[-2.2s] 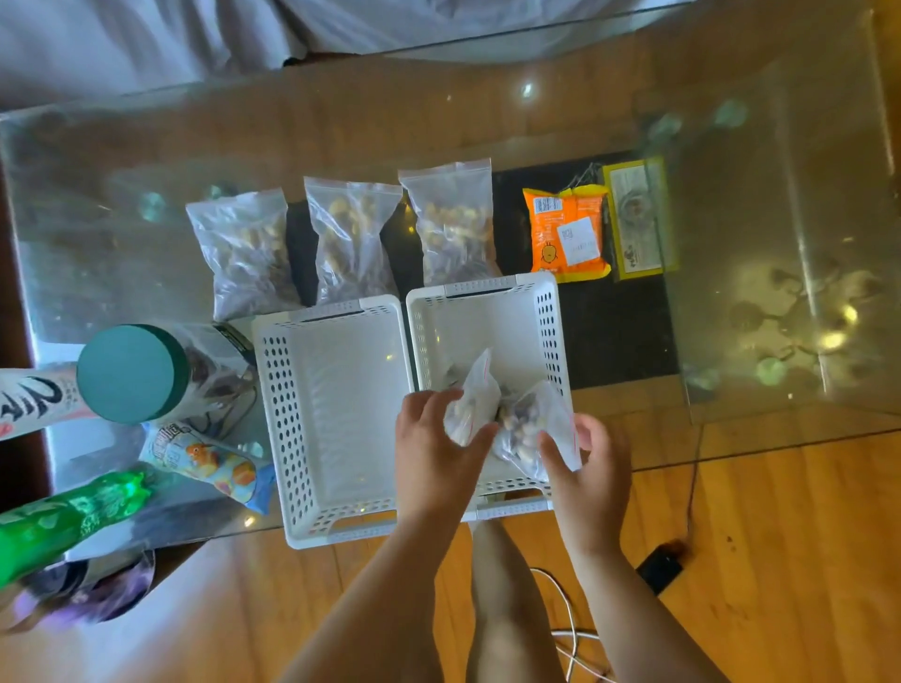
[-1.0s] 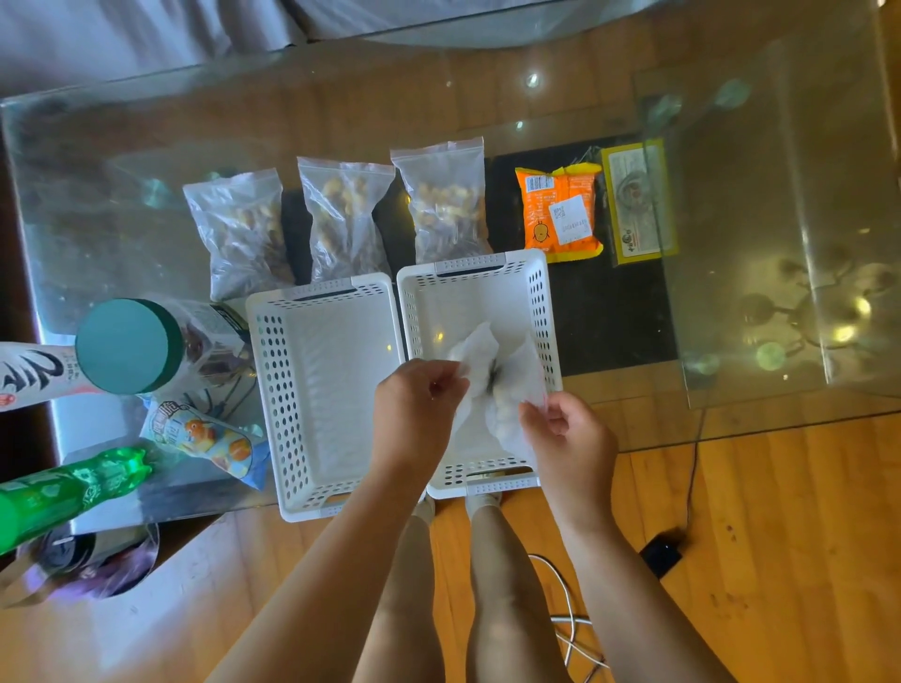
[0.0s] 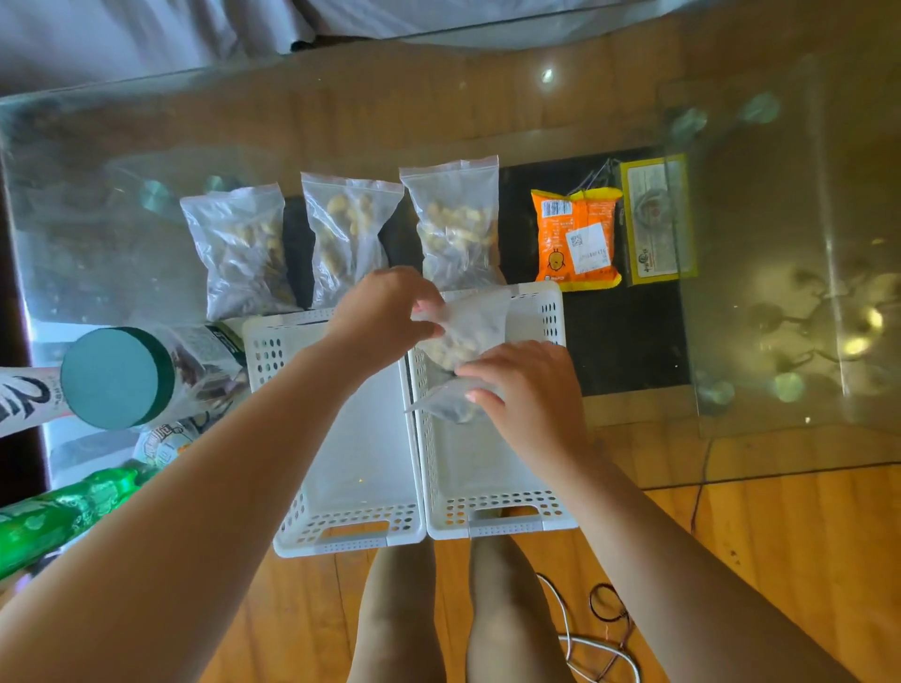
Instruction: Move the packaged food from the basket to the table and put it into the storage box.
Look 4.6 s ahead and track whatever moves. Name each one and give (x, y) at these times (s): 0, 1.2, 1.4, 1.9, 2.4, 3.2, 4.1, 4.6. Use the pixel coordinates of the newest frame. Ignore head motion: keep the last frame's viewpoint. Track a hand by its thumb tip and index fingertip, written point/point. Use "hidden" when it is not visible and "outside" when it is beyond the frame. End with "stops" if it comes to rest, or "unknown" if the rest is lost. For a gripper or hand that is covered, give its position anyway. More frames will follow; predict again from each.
clear zip bag of nuts: (465, 331) (450, 315) stops
clear zip bag of nuts: (453, 400) (460, 368) stops
clear zip bag of nuts: (348, 232) (348, 232) (348, 232) (347, 245) (353, 222) (354, 233) (324, 236) (326, 503)
clear zip bag of nuts: (455, 225) (455, 225) (455, 225) (450, 236) (428, 196) (450, 202) (500, 186) (586, 399)
left hand: (444, 328)/(442, 304) (388, 232)/(406, 222) (337, 181)/(357, 156) (344, 180)/(346, 188) (335, 207)/(347, 202) (333, 217)/(332, 227) (303, 224)/(311, 212) (315, 475)/(344, 449)
right hand: (469, 386)/(461, 378) (441, 246)/(436, 243) (435, 178)/(427, 143) (436, 178)/(437, 175) (437, 194)/(442, 179) (470, 179)/(467, 173) (537, 174)/(528, 184) (657, 398)/(641, 377)

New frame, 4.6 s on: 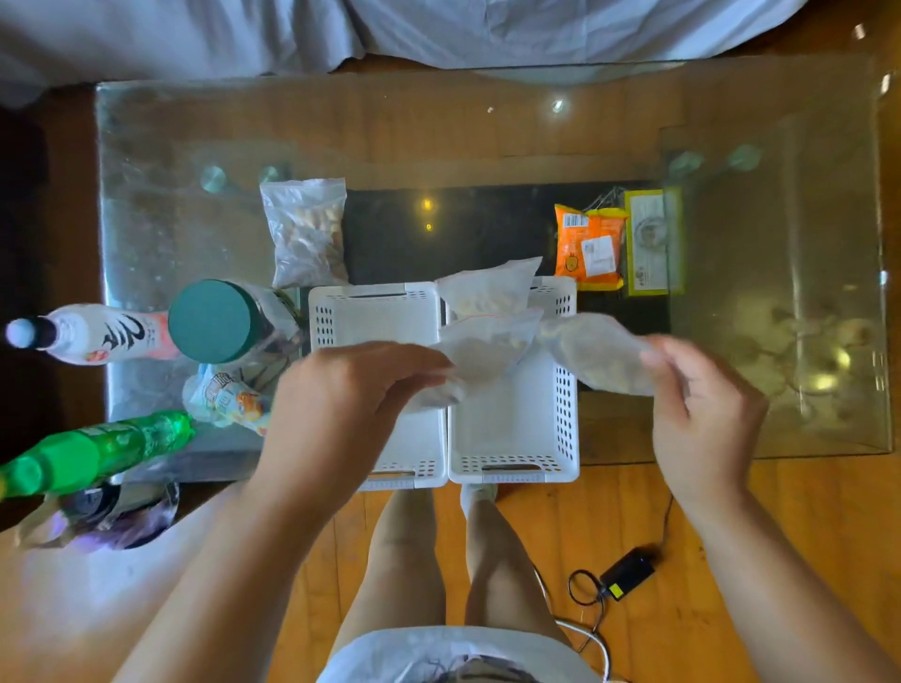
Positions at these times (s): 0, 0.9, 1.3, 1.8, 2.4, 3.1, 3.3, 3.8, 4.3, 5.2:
clear zip bag of nuts: (439, 386) (498, 441) (497, 440) (485, 422) (498, 428) stops
clear zip bag of nuts: (601, 352) (482, 399) (483, 401) (488, 382) (488, 382) (488, 382) (488, 382) (488, 382) (488, 382) (505, 381)
clear zip bag of nuts: (306, 232) (306, 232) (306, 232) (306, 232) (306, 232) (306, 232) (308, 237) (321, 205) (589, 243) (631, 413)
left hand: (430, 370)/(445, 358) (479, 442)/(496, 411) (479, 427)/(488, 424) (479, 391)/(476, 394) (346, 334)/(347, 304) (241, 282)/(249, 296) (242, 282)/(247, 296) (234, 275)/(248, 294) (448, 311)/(453, 293) (490, 362)/(489, 367)
right hand: (653, 350)/(642, 337) (490, 392)/(481, 387) (484, 385)/(474, 378) (511, 411)/(497, 396) (477, 411)/(473, 352) (307, 220)/(296, 201) (306, 211)/(315, 215) (323, 213)/(327, 199) (615, 245)/(611, 241) (662, 418)/(653, 417)

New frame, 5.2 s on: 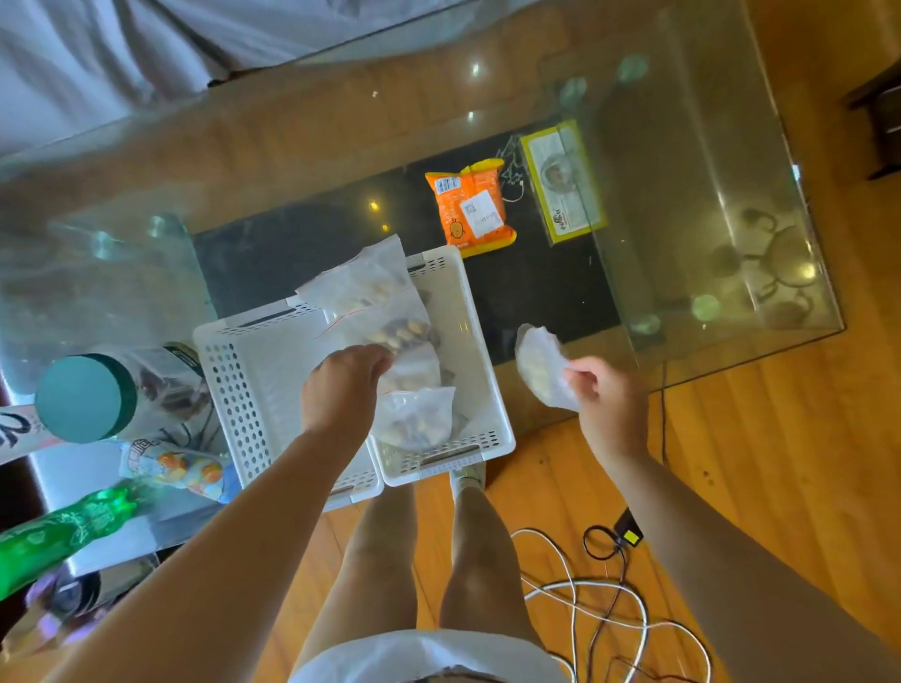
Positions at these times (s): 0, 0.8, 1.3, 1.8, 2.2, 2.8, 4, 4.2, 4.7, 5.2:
clear zip bag of nuts: (410, 370) (369, 372) (357, 375) (358, 375) (375, 376) (400, 376) stops
clear zip bag of nuts: (546, 368) (488, 353) (454, 350) (480, 351) stops
orange snack packet: (472, 208) (472, 208) (472, 208) (472, 208) (472, 208) (451, 203) (290, 419) (303, 426) (308, 411) (325, 405)
light blue snack packet: (180, 469) (180, 469) (180, 469) (180, 469) (180, 469) (180, 469) (194, 455) (186, 465) (141, 459) (275, 400)
left hand: (378, 357)/(383, 361) (446, 386)/(453, 348) (442, 383)/(447, 347) (438, 384)/(435, 354) (451, 356)/(454, 332) (353, 323)/(327, 279) (202, 444)/(196, 465) (190, 461)/(187, 476) (180, 497)/(140, 477) (279, 431)/(243, 399)
right hand: (574, 364)/(571, 365) (512, 351)/(502, 344) (471, 345)/(468, 339) (508, 345)/(506, 344) (480, 223)/(501, 209) (436, 214)/(474, 182) (267, 445)/(304, 403) (277, 447)/(318, 402) (295, 430)/(318, 384) (314, 411)/(343, 363)

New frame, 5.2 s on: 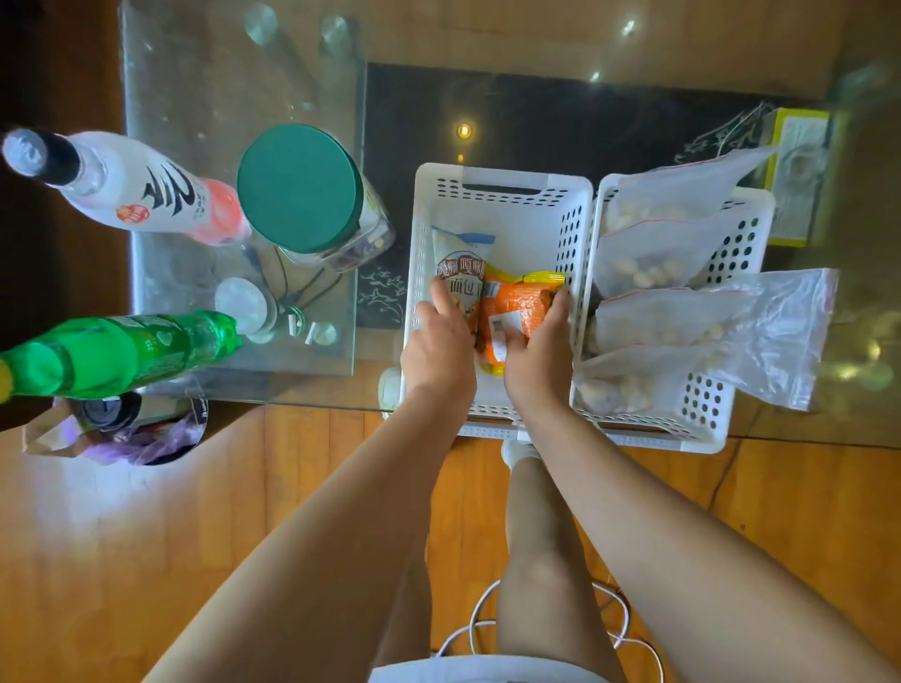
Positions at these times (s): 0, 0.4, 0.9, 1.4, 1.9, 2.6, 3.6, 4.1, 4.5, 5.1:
orange snack packet: (517, 318) (519, 316) (512, 315) (485, 311) (465, 307) stops
light blue snack packet: (458, 289) (455, 290) (453, 292) (396, 301) stops
clear jar with green lid: (311, 196) (311, 196) (311, 196) (311, 196) (312, 201) (304, 324) (338, 348) stops
green soda bottle with yellow cap: (113, 355) (113, 355) (113, 355) (113, 355) (113, 355) (163, 342) (141, 334) (126, 314) (229, 194) (249, 196)
white and pink drink bottle: (138, 184) (138, 184) (138, 184) (138, 184) (138, 184) (138, 184) (148, 198) (212, 191) (353, 223) (370, 226)
left hand: (454, 327)/(427, 272) (458, 360)/(443, 300) (460, 376)/(446, 306) (426, 360)/(394, 273) outside (51, 351)/(51, 308) (53, 354)/(69, 308) (29, 345)/(54, 317) (151, 204)/(191, 181) (247, 163)/(270, 151)
right hand: (511, 320)/(564, 279) (506, 362)/(530, 300) (503, 364)/(515, 303) (459, 325)/(468, 264) (268, 216)/(280, 105) (291, 379)/(232, 279) (41, 178)/(44, 148) (137, 189)/(138, 149) (311, 216)/(317, 178) (332, 228)/(333, 172)

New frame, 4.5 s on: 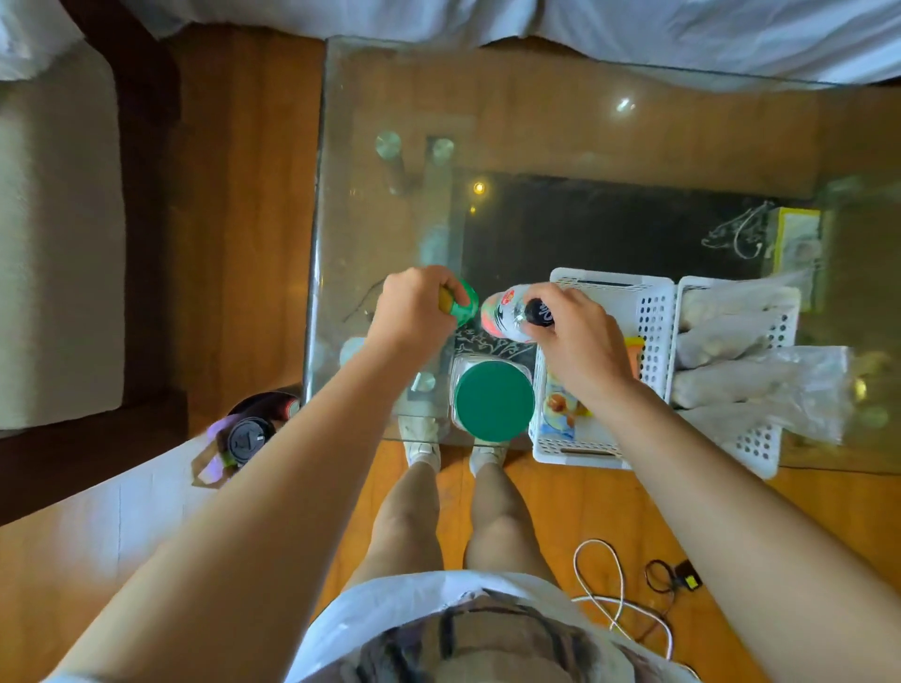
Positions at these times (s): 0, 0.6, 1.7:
green soda bottle with yellow cap: (456, 300) (483, 305) (483, 313)
white and pink drink bottle: (515, 313) (526, 314) (534, 318)
left hand: (439, 315)/(459, 300) (517, 297)/(508, 282) (487, 391)/(479, 368)
right hand: (527, 320)/(527, 295) (535, 326)/(534, 290) (545, 335)/(534, 295)

